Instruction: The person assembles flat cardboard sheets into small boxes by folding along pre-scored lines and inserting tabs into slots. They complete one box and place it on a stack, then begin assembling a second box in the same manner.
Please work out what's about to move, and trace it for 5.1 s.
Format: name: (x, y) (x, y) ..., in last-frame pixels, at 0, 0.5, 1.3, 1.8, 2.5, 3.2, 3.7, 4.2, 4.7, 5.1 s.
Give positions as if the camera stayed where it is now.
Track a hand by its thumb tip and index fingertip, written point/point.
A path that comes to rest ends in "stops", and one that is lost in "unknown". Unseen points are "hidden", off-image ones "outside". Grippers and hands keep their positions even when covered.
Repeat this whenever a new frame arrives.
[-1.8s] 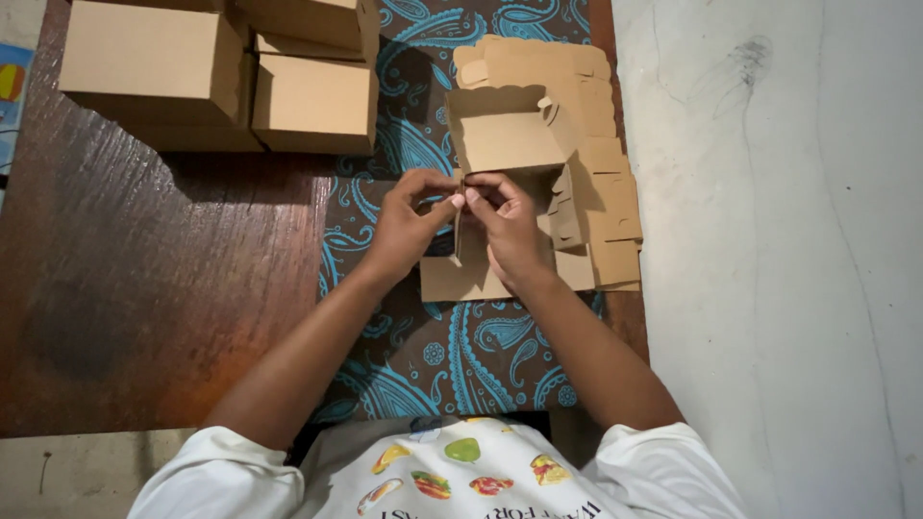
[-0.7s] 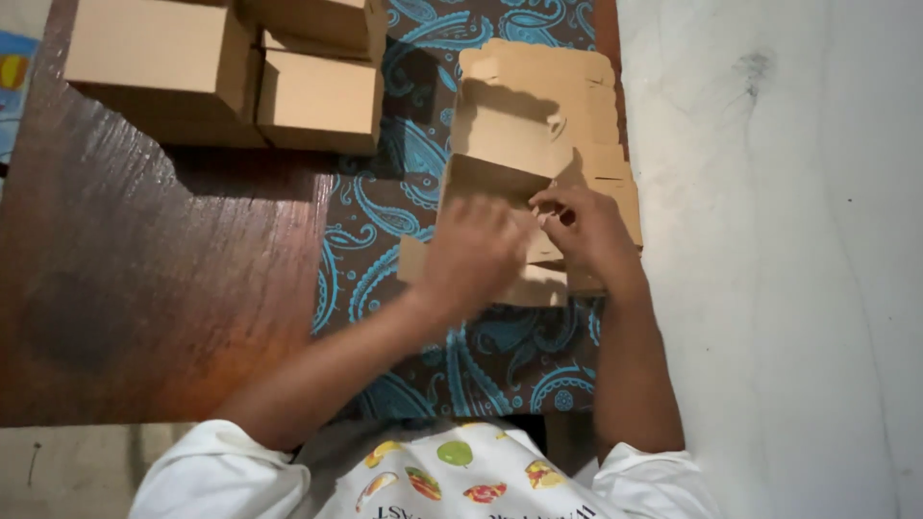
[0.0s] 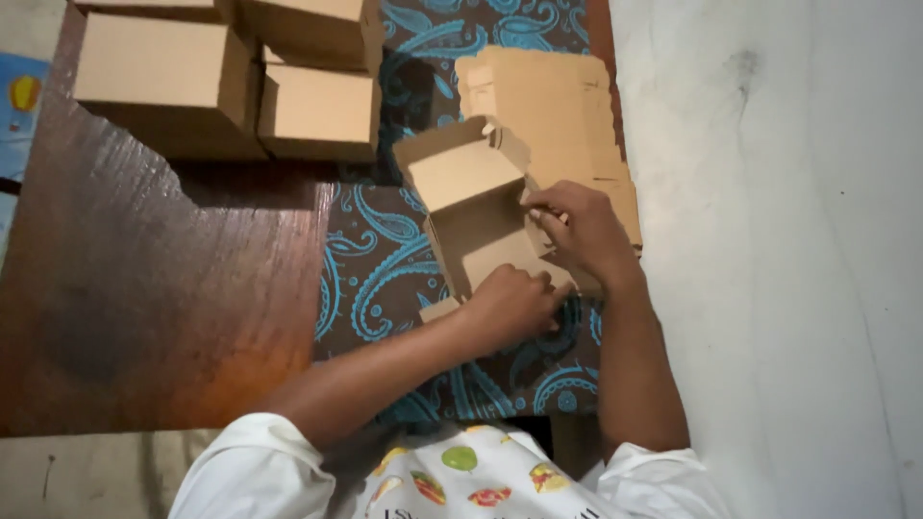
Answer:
brown cardboard box with scalloped lid: (480, 205) (491, 191) (468, 169) (474, 174) (469, 172) (489, 167) (495, 157) (517, 167) stops
left hand: (552, 323)/(573, 286) (551, 306)/(560, 295) (513, 240)/(519, 227) (517, 243)/(524, 226) (516, 247)/(532, 222) (455, 227)/(439, 241) (453, 212)/(447, 220) (467, 227)/(467, 225) (473, 232)/(468, 227) (472, 222)/(468, 218)
right hand: (532, 215)/(524, 202) (540, 206)/(534, 192) (526, 225)/(522, 199) (524, 229)/(526, 205) (523, 235)/(528, 213) (502, 243)/(502, 220) (488, 237)/(499, 250) (487, 238)/(484, 222) stops

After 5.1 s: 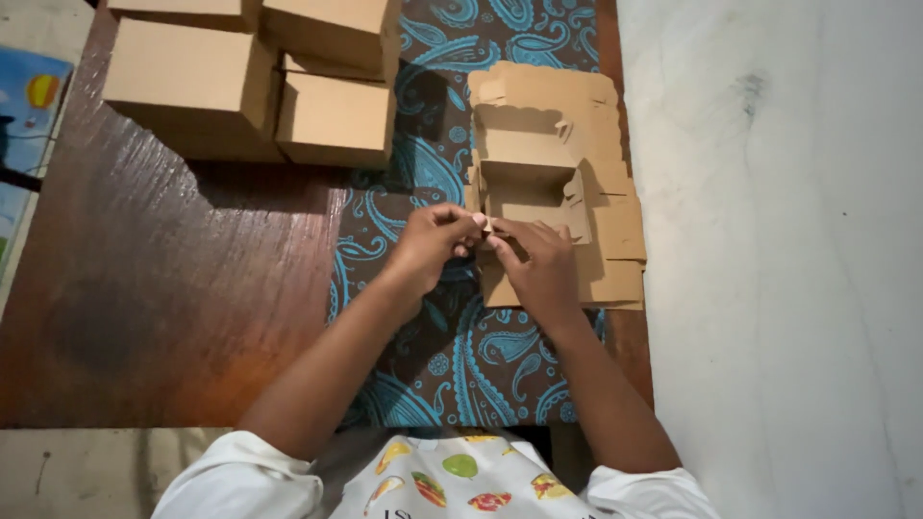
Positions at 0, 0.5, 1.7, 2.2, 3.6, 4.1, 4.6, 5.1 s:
brown cardboard box with scalloped lid: (525, 177) (527, 181) (493, 174) (502, 179) (481, 180) (483, 187) (479, 188) (485, 198)
left hand: (482, 228)/(479, 224) (485, 225)/(482, 226) (455, 149)/(448, 138) (440, 172)/(454, 107) (539, 199)/(538, 191) (540, 213)/(545, 211) (531, 217)/(533, 211) (533, 238)/(550, 207)
right hand: (490, 244)/(492, 226) (492, 248)/(487, 232) (550, 139)/(562, 126) (570, 182)/(567, 138) (549, 199)/(552, 187) (550, 204)/(554, 201) (541, 208)/(546, 201) (544, 210)/(558, 203)

